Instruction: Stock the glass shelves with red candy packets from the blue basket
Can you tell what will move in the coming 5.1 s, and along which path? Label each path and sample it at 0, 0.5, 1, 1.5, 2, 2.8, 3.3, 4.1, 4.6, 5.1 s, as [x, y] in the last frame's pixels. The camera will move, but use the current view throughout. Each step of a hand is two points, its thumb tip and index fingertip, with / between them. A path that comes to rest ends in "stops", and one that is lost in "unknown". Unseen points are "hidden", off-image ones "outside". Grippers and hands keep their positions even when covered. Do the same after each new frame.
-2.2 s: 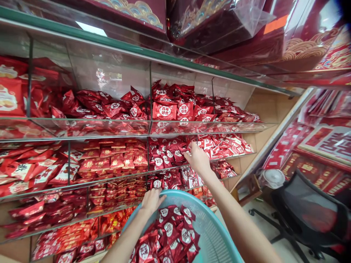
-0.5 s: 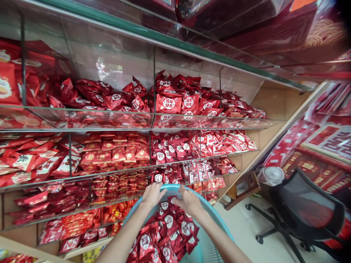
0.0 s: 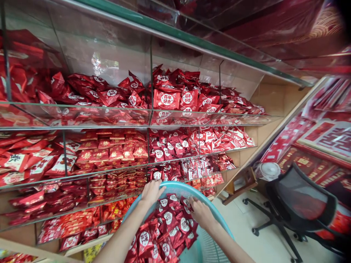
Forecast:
dark red candy packet: [188, 207] [184, 205] [188, 191] [178, 145] [180, 148] hidden hidden hidden hidden hidden
dark red candy packet: hidden hidden hidden hidden hidden [167, 198] [164, 198] [176, 183] [181, 143] hidden
right hand: [195, 209]/[190, 201] [191, 205]/[186, 203] [187, 190]/[186, 190] [176, 151]/[183, 145] [180, 153]/[184, 147] [171, 207]/[170, 198] [170, 204]/[168, 200] [171, 180]/[176, 181] [179, 145]/[187, 142] [186, 145]/[190, 140]

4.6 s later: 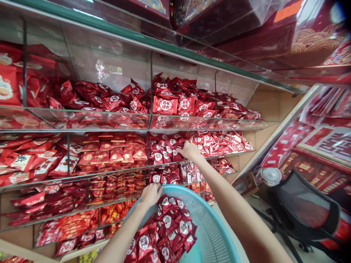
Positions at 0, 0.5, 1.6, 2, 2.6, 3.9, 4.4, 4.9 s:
dark red candy packet: hidden hidden [176, 185] [176, 152] [175, 152] hidden hidden hidden
dark red candy packet: hidden hidden hidden hidden hidden [172, 221] [175, 217] [185, 178]
right hand: [177, 148]/[185, 146] [184, 148]/[188, 144] [173, 185]/[177, 185] [174, 157]/[180, 148] [182, 157]/[184, 153] [172, 216]/[178, 216] [170, 218]/[178, 219] [183, 177]/[187, 182]

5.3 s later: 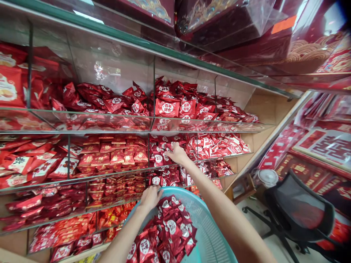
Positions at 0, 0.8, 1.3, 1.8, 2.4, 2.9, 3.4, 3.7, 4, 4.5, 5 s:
dark red candy packet: hidden [190, 225] [199, 235] [194, 224] [192, 223] [195, 177] [166, 155] [170, 155] [169, 156] hidden hidden
dark red candy packet: hidden hidden hidden hidden hidden hidden hidden hidden [194, 221] [204, 227] [197, 224]
right hand: [165, 152]/[172, 147] [182, 185]/[185, 179] [205, 242]/[202, 232] [197, 228]/[197, 223] [202, 231]/[193, 221] [194, 174]/[192, 173] [164, 161]/[170, 156] [171, 157]/[176, 153] [183, 165]/[187, 163] [208, 232]/[209, 230] [203, 229]/[199, 225]

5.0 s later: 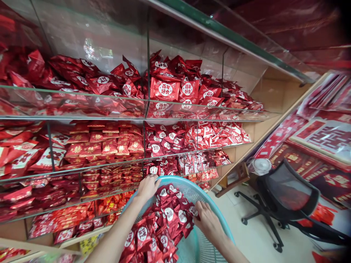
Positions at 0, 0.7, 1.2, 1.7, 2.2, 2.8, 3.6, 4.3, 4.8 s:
dark red candy packet: [194, 212] [190, 204] [166, 144] [158, 147] [161, 148] [166, 144] hidden hidden hidden
dark red candy packet: hidden hidden hidden hidden hidden hidden [191, 221] [186, 212] [192, 176]
right hand: [199, 216]/[196, 213] [194, 205]/[193, 203] [163, 150]/[169, 147] [154, 154]/[161, 141] [158, 151]/[164, 147] [164, 145]/[169, 141] [196, 227]/[198, 220] [190, 215]/[191, 210] [188, 176]/[191, 175]

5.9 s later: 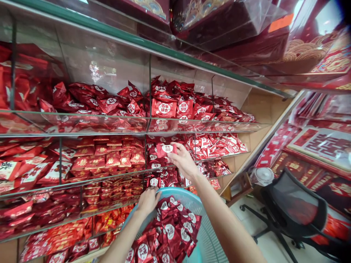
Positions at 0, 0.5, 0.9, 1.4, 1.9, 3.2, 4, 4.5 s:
red candy packet: [166, 149] [191, 205] [190, 208] [190, 212] [190, 214] [171, 143] hidden hidden
right hand: [169, 154]/[171, 144] [192, 207]/[192, 203] [191, 210]/[190, 206] [189, 216]/[192, 208] [190, 218]/[190, 213] [171, 148]/[171, 144] [194, 211]/[194, 211] [195, 211]/[195, 209]

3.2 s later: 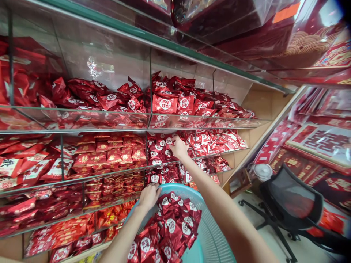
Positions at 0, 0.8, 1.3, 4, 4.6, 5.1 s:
blue plastic basket: [177, 231] [177, 230] [177, 231] outside stops
left hand: [162, 188]/[160, 187] [162, 187]/[160, 188] [162, 187]/[160, 188] [164, 231]/[165, 225] unknown
right hand: [172, 145]/[172, 141] [195, 206]/[195, 206] [196, 206]/[195, 205] [260, 246]/[254, 243] unknown

